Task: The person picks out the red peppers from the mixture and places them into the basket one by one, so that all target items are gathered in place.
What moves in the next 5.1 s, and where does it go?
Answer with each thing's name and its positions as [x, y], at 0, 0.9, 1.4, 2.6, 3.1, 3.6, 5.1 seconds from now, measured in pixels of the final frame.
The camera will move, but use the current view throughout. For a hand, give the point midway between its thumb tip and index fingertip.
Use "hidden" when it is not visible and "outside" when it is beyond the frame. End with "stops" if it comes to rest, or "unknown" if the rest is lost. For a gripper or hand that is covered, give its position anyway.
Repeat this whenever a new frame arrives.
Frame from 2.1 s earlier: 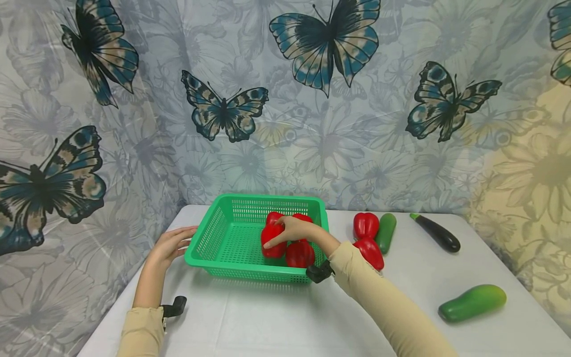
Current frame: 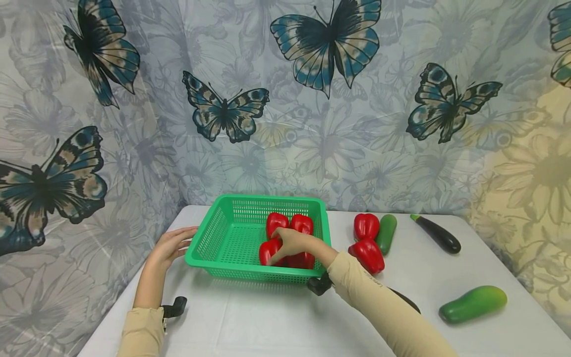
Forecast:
right hand: [277, 250] [292, 231] [306, 228] [354, 237] [367, 236] [372, 243] [373, 246]

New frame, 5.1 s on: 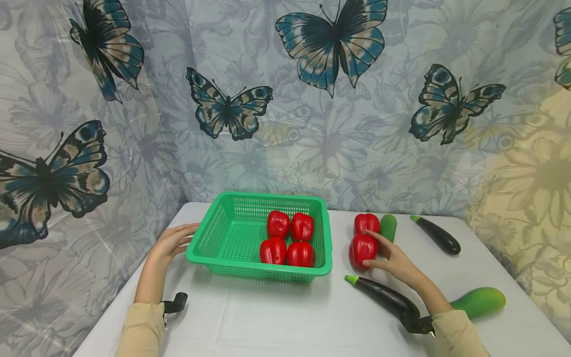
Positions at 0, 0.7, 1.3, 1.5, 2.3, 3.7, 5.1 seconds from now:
red bell pepper: [363, 252] [358, 234] [349, 216] [343, 213] [318, 200] [280, 203] [253, 227]
right hand: [374, 246] [370, 229] [363, 211] [357, 208] [331, 197] [292, 199] [262, 222]

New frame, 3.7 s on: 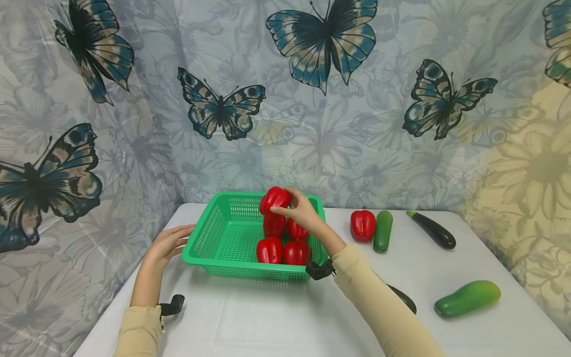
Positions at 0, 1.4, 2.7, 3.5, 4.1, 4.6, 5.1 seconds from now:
red bell pepper: [275, 202] [248, 227] [243, 244] [244, 249] stops
right hand: [287, 198] [257, 221] [250, 242] [248, 242] [249, 236] [257, 229] [271, 222]

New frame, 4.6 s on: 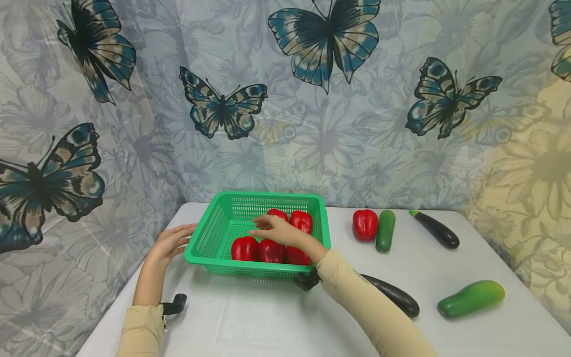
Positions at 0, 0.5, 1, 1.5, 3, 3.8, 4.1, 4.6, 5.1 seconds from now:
red bell pepper: [365, 224] [365, 224] [365, 224] [365, 224] [362, 224] [358, 223] [356, 221] [348, 211] [340, 200]
right hand: [259, 229] [273, 221] [297, 210] [330, 204] [370, 215] [368, 220] [365, 218] [359, 207] [352, 195]

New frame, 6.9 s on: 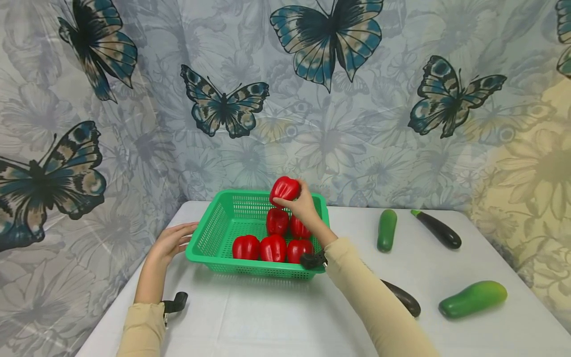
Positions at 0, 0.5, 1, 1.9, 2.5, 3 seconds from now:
red bell pepper: [285, 192] [273, 198] [263, 204] [255, 213] [254, 219] [255, 220]
right hand: [294, 188] [279, 194] [269, 201] [261, 210] [261, 217] [262, 219]

